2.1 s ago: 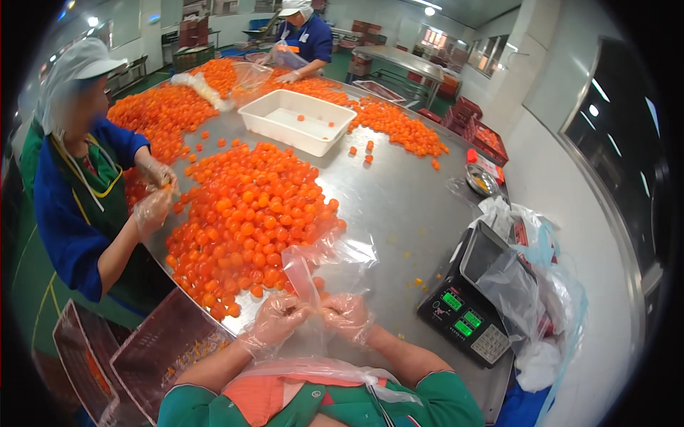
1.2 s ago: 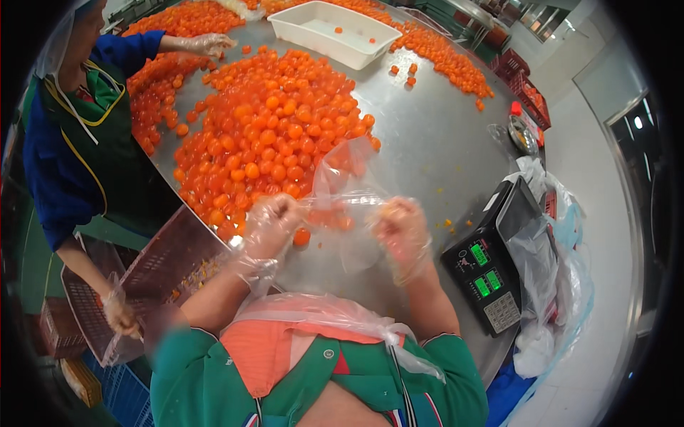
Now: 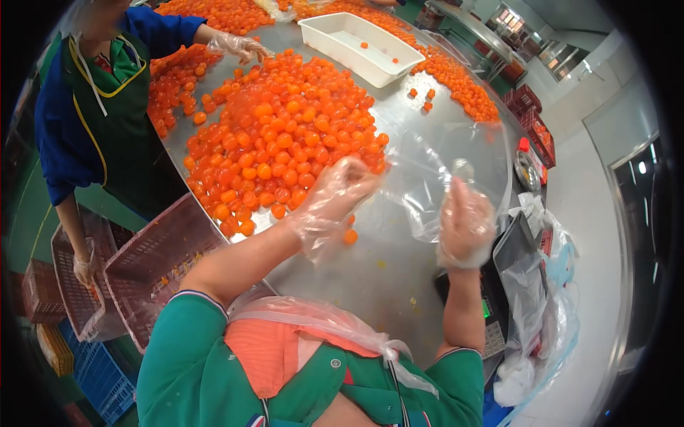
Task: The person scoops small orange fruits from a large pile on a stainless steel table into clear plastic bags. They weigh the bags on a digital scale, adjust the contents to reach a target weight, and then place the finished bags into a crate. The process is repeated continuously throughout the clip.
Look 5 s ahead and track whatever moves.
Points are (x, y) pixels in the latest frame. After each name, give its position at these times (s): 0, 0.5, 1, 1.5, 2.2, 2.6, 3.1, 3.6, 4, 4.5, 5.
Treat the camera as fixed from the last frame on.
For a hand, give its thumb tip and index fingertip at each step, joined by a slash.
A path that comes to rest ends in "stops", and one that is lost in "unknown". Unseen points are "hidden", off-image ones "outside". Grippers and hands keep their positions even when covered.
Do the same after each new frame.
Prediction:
clear plastic zip bag: (440, 176) (424, 201) (425, 202) (425, 202) (425, 202) (425, 202) (426, 203) (414, 231) (412, 233) (417, 233) (406, 228)
handful of orange fruits: hidden hidden hidden (277, 186) (279, 178) (281, 181) (302, 186) (344, 207) (373, 212) (401, 218) (394, 220)
left hand: (378, 178)/(367, 182) (232, 220)/(244, 228) (237, 187)/(260, 194) (260, 164)/(283, 159) (260, 160)/(286, 156) (259, 157)/(288, 154) (279, 163)/(315, 164) (333, 172)/(357, 183) (367, 184)/(382, 196) (408, 196)/(416, 205) (337, 198)/(352, 200)
right hand: (451, 197)/(450, 179) (438, 194)/(449, 183) (334, 172)/(352, 151) (274, 177)/(281, 155) (270, 188)/(275, 152) (387, 157)/(402, 140) (422, 201)/(421, 207) (380, 213)/(377, 220) (404, 207)/(400, 209) (447, 218)/(449, 209) (426, 174)/(433, 162)

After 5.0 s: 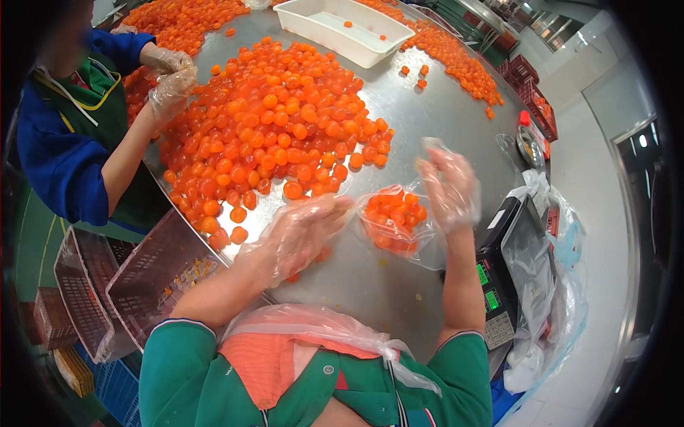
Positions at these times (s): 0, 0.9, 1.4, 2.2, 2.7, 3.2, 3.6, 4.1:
small orange fruit: hidden hidden (300, 226) (303, 238) (293, 232) (231, 250) hidden hidden
left hand: (329, 201)/(347, 200) (293, 199)/(305, 189) (282, 218)/(301, 208) (300, 236)/(308, 224) (275, 227)/(293, 219) (231, 233)/(236, 233) (232, 192)/(251, 191) (232, 170)/(256, 159)
right hand: (427, 165)/(434, 151) (325, 174)/(333, 164) (321, 223)/(322, 204) (310, 242)/(304, 229) (321, 243)/(319, 236) (326, 286)/(335, 240) (290, 194)/(327, 147) (254, 191)/(262, 160)

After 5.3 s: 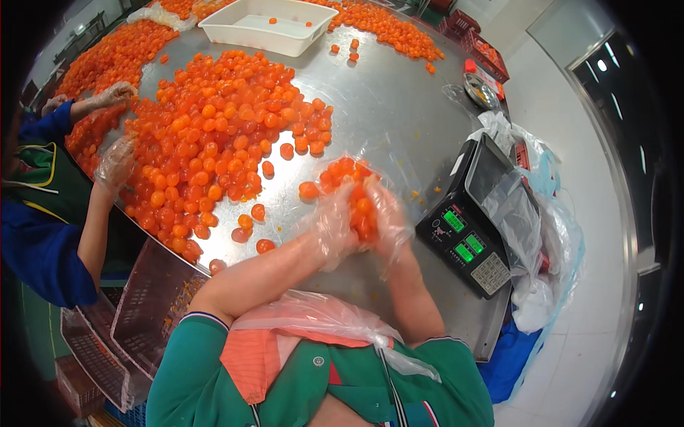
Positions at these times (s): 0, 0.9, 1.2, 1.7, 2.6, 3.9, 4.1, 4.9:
clear plastic zip bag: (369, 187) (369, 187) (354, 187) (377, 166) (375, 175) stops
handful of orange fruits: (361, 208) (351, 180) (347, 181) (372, 168) (367, 172) stops
small orange fruit: hidden (372, 245) (372, 245) (372, 245) (394, 223) hidden hidden hidden
left hand: (351, 183)/(368, 183) (317, 165)/(317, 162) (326, 173)/(318, 180) (355, 144)/(343, 155) (336, 172)/(330, 176) (206, 179)/(231, 173) (205, 185)/(225, 170) (213, 194)/(233, 177)
right hand: (369, 186)/(360, 178) (395, 184)/(402, 171) (380, 181)/(387, 179) (415, 153)/(412, 163) (379, 225)/(384, 206) (223, 178)/(223, 167) (216, 198)/(214, 182) (220, 224)/(209, 187)

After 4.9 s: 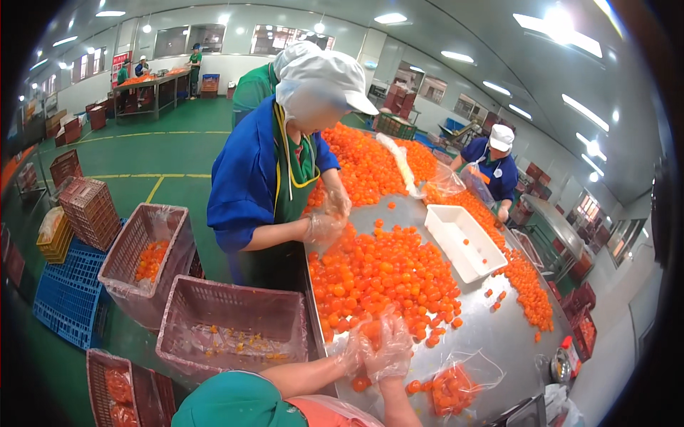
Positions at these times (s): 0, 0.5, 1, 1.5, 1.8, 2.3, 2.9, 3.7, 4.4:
handful of orange fruits: (371, 333) (364, 329) (438, 342) (459, 389) (456, 388) (456, 388) (456, 388) hidden hidden
handful of orange fruits: hidden hidden hidden hidden hidden hidden (380, 323) (481, 363) (469, 368)
left hand: (368, 323)/(387, 325) (367, 314)/(385, 319) (451, 315)/(469, 320) (491, 353)/(487, 359) (384, 298)/(389, 306) (343, 309)/(340, 325) (379, 304)/(388, 307) (485, 336)/(497, 345) (429, 310)/(431, 319)
right hand: (367, 341)/(386, 319) (486, 377)/(499, 368) (446, 391)/(454, 386) (459, 398)/(460, 397) (385, 422)/(414, 398) (379, 343)/(418, 320) (385, 319)/(395, 308) (491, 347)/(491, 344) (483, 371)/(487, 361)

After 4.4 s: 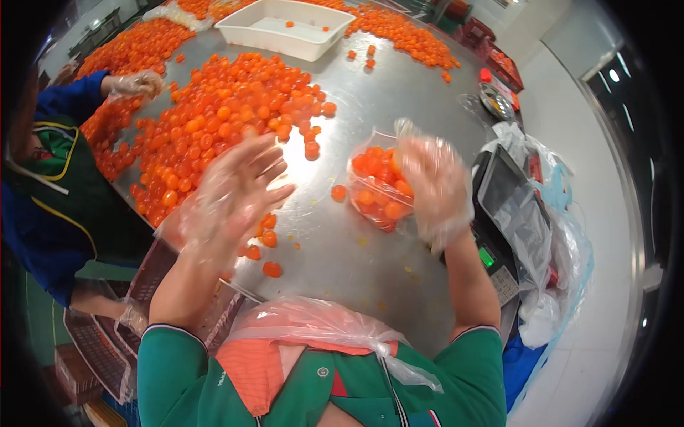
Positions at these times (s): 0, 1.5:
left hand: (252, 140)/(272, 143) (225, 160)/(245, 145)
right hand: (403, 166)/(399, 147) (254, 145)/(253, 132)

